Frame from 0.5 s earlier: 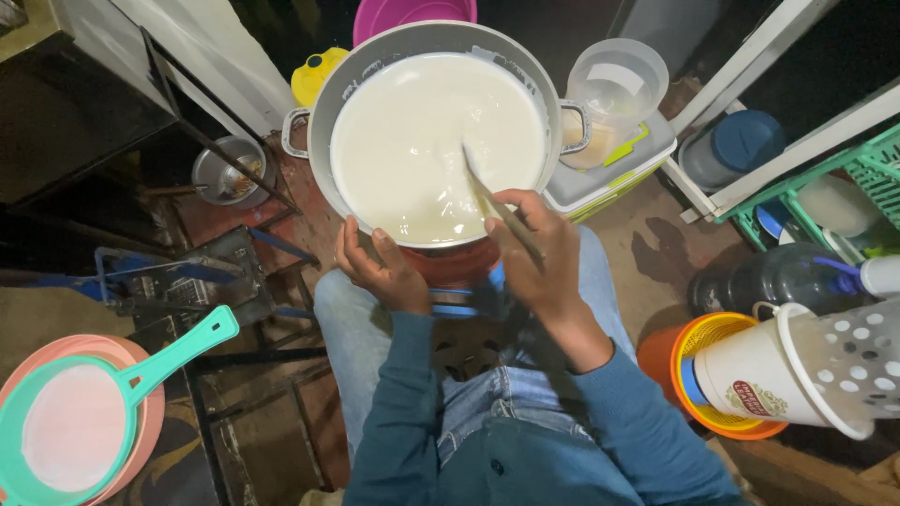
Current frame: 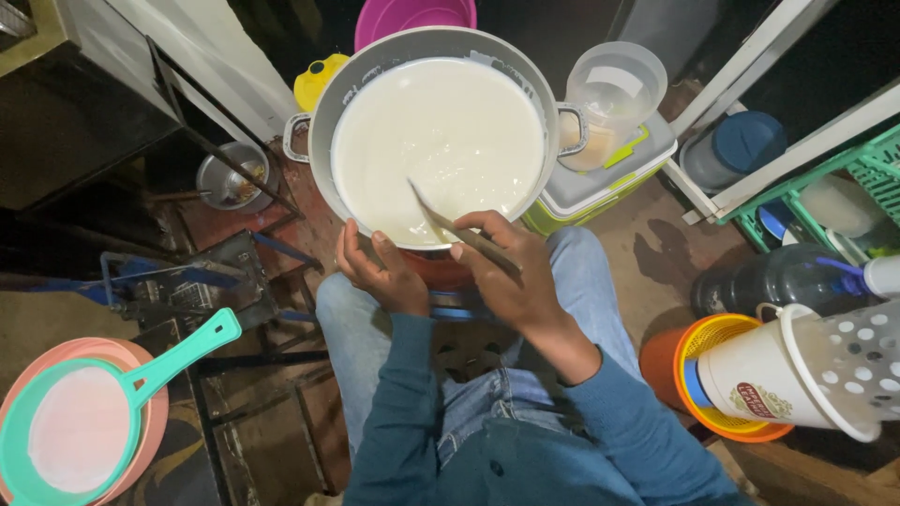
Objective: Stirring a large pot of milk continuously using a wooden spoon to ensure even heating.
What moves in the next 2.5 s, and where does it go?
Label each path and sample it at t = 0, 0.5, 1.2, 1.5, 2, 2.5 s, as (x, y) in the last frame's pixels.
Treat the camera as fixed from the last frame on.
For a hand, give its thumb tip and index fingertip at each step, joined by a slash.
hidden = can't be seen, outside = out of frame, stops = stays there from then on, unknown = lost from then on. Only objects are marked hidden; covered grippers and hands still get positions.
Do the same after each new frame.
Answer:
wooden spoon: (458, 232) (457, 228) (476, 223) (466, 225) (475, 219) (489, 209)
right hand: (454, 248)/(455, 228) (459, 242)/(460, 224) (477, 239)/(475, 222) (471, 241)/(469, 224) (478, 233)/(477, 215) (487, 222)/(489, 202)

